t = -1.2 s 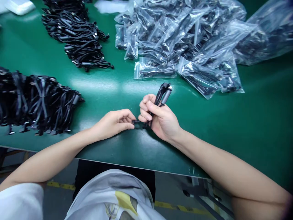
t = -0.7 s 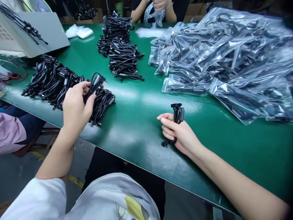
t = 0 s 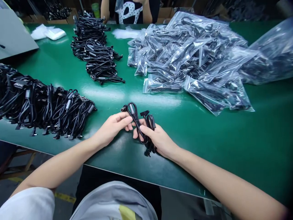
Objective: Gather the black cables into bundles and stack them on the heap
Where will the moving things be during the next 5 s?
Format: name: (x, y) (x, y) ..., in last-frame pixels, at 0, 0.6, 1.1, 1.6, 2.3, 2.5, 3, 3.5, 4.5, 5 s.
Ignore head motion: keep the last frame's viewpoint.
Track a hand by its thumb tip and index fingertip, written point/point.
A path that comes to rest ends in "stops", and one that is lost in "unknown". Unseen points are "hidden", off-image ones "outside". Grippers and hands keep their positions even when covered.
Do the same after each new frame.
bunch of black cables: (150, 133) (148, 134) (148, 135) (148, 135) (152, 134) (152, 136) (152, 130) (157, 124) (152, 125) (151, 131)
coiled black cable: (136, 122) (134, 124) (135, 127) (135, 128) (140, 128) (140, 129) (142, 128) (147, 119) hidden hidden
left hand: (136, 117)/(134, 123) (132, 115)/(126, 110) (132, 117)/(130, 112) (132, 119)/(127, 113) (131, 118)/(132, 108) (131, 118)/(132, 109) (134, 120)/(133, 109) (141, 146)/(138, 143) (141, 145)/(138, 142) (83, 118)/(80, 112)
right hand: (138, 125)/(132, 127) (135, 129)/(132, 128) (135, 131)/(133, 131) (135, 132)/(133, 132) (140, 128)/(133, 130) (141, 130)/(134, 131) (139, 126)/(137, 128) (149, 117)/(142, 112) (147, 122)/(147, 118) (136, 127)/(138, 127)

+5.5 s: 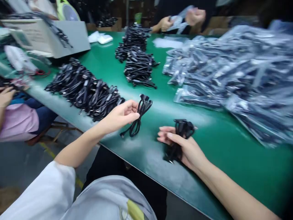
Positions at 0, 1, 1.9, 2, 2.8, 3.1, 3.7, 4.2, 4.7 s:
bunch of black cables: (179, 141) (180, 138) (183, 144) (181, 143) (174, 142) (175, 142) (173, 143) (175, 143) (180, 141)
coiled black cable: (138, 116) (167, 128) (163, 132) (164, 132) (163, 132) (164, 132) (163, 132) (164, 133) (167, 130)
left hand: (141, 115)/(141, 111) (164, 112)/(161, 114) (163, 114)/(165, 115) (163, 114)/(166, 115) (167, 126)/(158, 119) (165, 123)/(156, 114) (166, 123)/(162, 115) (164, 119)/(166, 115) (167, 121)/(168, 113)
right hand: (165, 132)/(161, 129) (167, 130)/(167, 130) (172, 135)/(161, 133) (170, 135)/(160, 134) (160, 137)/(161, 138) (162, 136)/(162, 137) (160, 137)/(162, 139) (159, 137)/(163, 139) (168, 134)/(165, 133)

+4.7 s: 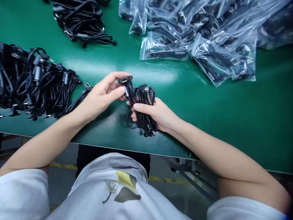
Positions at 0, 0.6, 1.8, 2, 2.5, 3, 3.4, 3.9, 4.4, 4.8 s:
bunch of black cables: (146, 110) (158, 100) (153, 99) (155, 102) (153, 112) (148, 101) (146, 104) stops
coiled black cable: (131, 102) (145, 92) hidden hidden hidden hidden hidden hidden hidden hidden
coiled black cable: (76, 103) (76, 103) (76, 103) (81, 97) (128, 94) (131, 95) (130, 103) (130, 101) stops
left hand: (128, 91)/(129, 79) (134, 124)/(142, 104) (132, 122)/(130, 119) (99, 107)/(91, 95) (133, 89)/(134, 92) (125, 86)/(119, 80) (126, 83)/(113, 84) (129, 86)/(122, 86) stops
right hand: (132, 107)/(131, 106) (145, 93)/(141, 87) (148, 93)/(144, 90) (140, 100)/(144, 98) (136, 106)/(135, 99) (131, 102)/(135, 102) (128, 111)/(135, 111) (129, 111)/(135, 112) (130, 109)/(135, 109) (130, 110)/(135, 107)

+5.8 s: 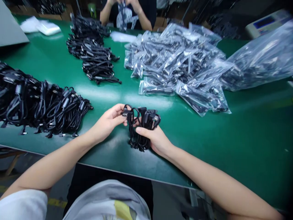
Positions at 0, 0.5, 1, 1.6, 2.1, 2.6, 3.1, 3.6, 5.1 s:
bunch of black cables: (145, 128) (157, 118) (157, 117) (160, 115) (140, 97) (127, 80) stops
coiled black cable: (131, 125) (151, 112) (151, 112) hidden hidden hidden hidden hidden hidden
coiled black cable: hidden hidden hidden hidden (107, 108) (120, 131) (145, 128) (140, 127) (134, 129)
left hand: (132, 116)/(130, 111) (140, 138)/(136, 134) (139, 135)/(137, 133) (139, 130)/(139, 125) (93, 80)/(99, 83) (118, 101)/(121, 103) (132, 115)/(137, 115) (130, 118)/(135, 118) (128, 122)/(131, 126)
right hand: (134, 128)/(134, 121) (150, 113)/(150, 112) (150, 115)/(151, 113) (154, 112)/(153, 111) (127, 94)/(131, 93) (126, 96)/(123, 95) (142, 131)/(154, 137) (151, 127)/(147, 127) (142, 131)/(143, 136)

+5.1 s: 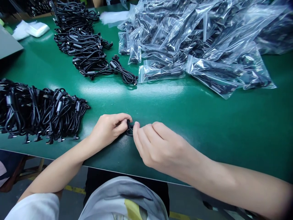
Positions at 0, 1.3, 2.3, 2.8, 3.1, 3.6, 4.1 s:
coiled black cable: (132, 129) (133, 130) (138, 128) (138, 128) (151, 116) (108, 97) (112, 100)
left hand: (126, 121)/(131, 124) (126, 124)/(132, 124) (129, 123)/(135, 125) (130, 122)/(135, 124) (136, 129)/(136, 135) (127, 116)/(134, 119) (128, 122)/(132, 129)
right hand: (139, 132)/(143, 136) (139, 133)/(143, 133) (148, 124)/(150, 129) (148, 126)/(151, 134) (148, 119)/(144, 117) (133, 126)/(130, 126) (132, 124)/(133, 127)

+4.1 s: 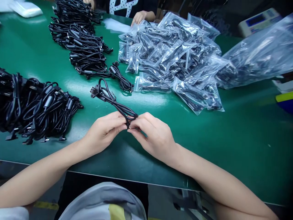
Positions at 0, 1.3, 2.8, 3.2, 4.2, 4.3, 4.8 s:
coiled black cable: (114, 103) (109, 106) (116, 103) (116, 104) (123, 125) (108, 133) (55, 161)
left hand: (127, 126)/(130, 132) (124, 125)/(130, 127) (127, 126)/(132, 129) (126, 126)/(131, 131) (117, 133)/(122, 121) (106, 141)/(113, 128) (32, 161)/(58, 148)
right hand: (131, 128)/(131, 130) (130, 127)/(134, 128) (128, 128)/(138, 134) (127, 129)/(137, 134) (118, 139)/(119, 135) (109, 145)/(113, 141) (58, 165)/(69, 162)

